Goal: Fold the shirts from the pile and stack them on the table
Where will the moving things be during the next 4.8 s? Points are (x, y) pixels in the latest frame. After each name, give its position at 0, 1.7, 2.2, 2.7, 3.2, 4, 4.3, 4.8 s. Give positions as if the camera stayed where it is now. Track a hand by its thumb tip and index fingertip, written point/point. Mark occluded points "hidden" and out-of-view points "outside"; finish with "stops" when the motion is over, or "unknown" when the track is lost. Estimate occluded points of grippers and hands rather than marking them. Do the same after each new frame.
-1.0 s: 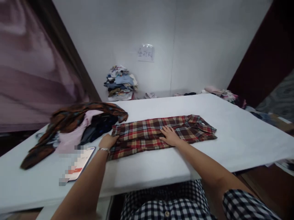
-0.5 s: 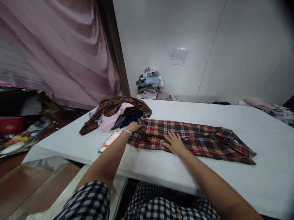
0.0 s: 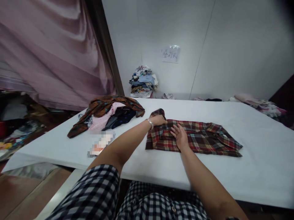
red plaid shirt: (193, 137) (192, 138) (193, 137) (193, 141) (198, 136) (197, 135) (197, 136) (178, 135)
left hand: (166, 117)/(164, 120) (154, 125)/(152, 127) (154, 124)/(153, 127) (162, 123)/(161, 122) (171, 131)/(171, 130) (179, 123)/(179, 128) (180, 125)/(179, 128) (164, 125)/(164, 125)
right hand: (179, 127)/(176, 123) (156, 123)/(159, 118) (159, 134)/(163, 128) (174, 127)/(172, 124) (200, 134)/(196, 133) (202, 137)/(203, 128) (201, 139)/(201, 131) (180, 135)/(180, 131)

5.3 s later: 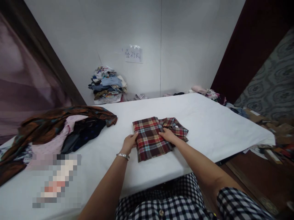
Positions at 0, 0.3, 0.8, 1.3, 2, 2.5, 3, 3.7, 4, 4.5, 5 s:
red plaid shirt: (157, 137) (158, 137) (155, 137) (156, 136) (153, 138) (155, 139) (155, 138) (152, 122) (151, 148) stops
left hand: (138, 133)/(138, 137) (140, 132)/(140, 136) (141, 133)/(139, 137) (143, 133)/(141, 135) (136, 136)/(133, 138) (152, 126)/(148, 122) (154, 122)/(151, 123) (135, 137)/(136, 131) (135, 167)/(137, 154) (136, 143)/(136, 141) (133, 151)/(133, 147)
right hand: (158, 132)/(158, 131) (159, 131)/(159, 131) (153, 131)/(155, 123) (153, 139)/(154, 132) (172, 143)/(170, 135) (166, 147)/(172, 139) (163, 143)/(169, 134) (172, 134)/(170, 120) (176, 158)/(173, 140) (167, 138)/(169, 130) (169, 144)/(169, 135)

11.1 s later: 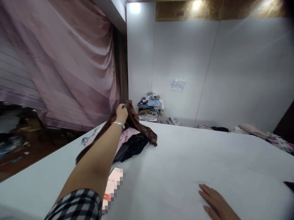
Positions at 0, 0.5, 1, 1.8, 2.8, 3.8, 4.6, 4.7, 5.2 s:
brown and teal patterned shirt: (131, 119) (195, 164) (199, 170) (205, 174) (209, 171) (208, 186) (195, 179) (193, 178) (189, 173)
left hand: (125, 108)/(127, 106) (211, 192)/(222, 193) (181, 170)/(180, 167) (173, 175)/(172, 174) (176, 160)/(180, 155) (189, 180)/(189, 177) (154, 166)/(152, 161) (149, 165)/(147, 160) (191, 193)/(190, 184)
right hand: (207, 211)/(202, 192) (216, 193)/(214, 183) (221, 179)/(218, 177) (276, 182)/(263, 179) (232, 150)/(226, 149) outside/(222, 208) (235, 215)/(221, 200) (231, 212)/(217, 197) (223, 183)/(211, 168)

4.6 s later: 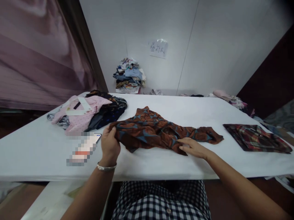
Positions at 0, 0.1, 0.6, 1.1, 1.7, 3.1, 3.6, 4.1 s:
brown and teal patterned shirt: (156, 131) (156, 131) (156, 129) (155, 134) (159, 135) (166, 57) (160, 86) (178, 136)
left hand: (118, 127)/(118, 124) (115, 128)/(115, 125) (153, 141)/(155, 136) (152, 150)/(141, 154) (163, 163)/(160, 158) outside outside unknown
right hand: (181, 147)/(175, 141) (180, 146)/(174, 141) (180, 132)/(175, 124) (184, 130)/(183, 132) (200, 118)/(200, 118) (293, 12)/(292, 3) (273, 37)/(274, 29) (204, 108)/(206, 105)

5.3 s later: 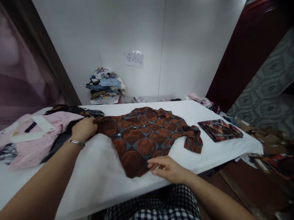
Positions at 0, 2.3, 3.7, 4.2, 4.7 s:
right hand: (155, 169)/(149, 160) (167, 104)/(168, 103) (185, 120)/(185, 121) (183, 123)/(183, 121) (182, 125)/(181, 124)

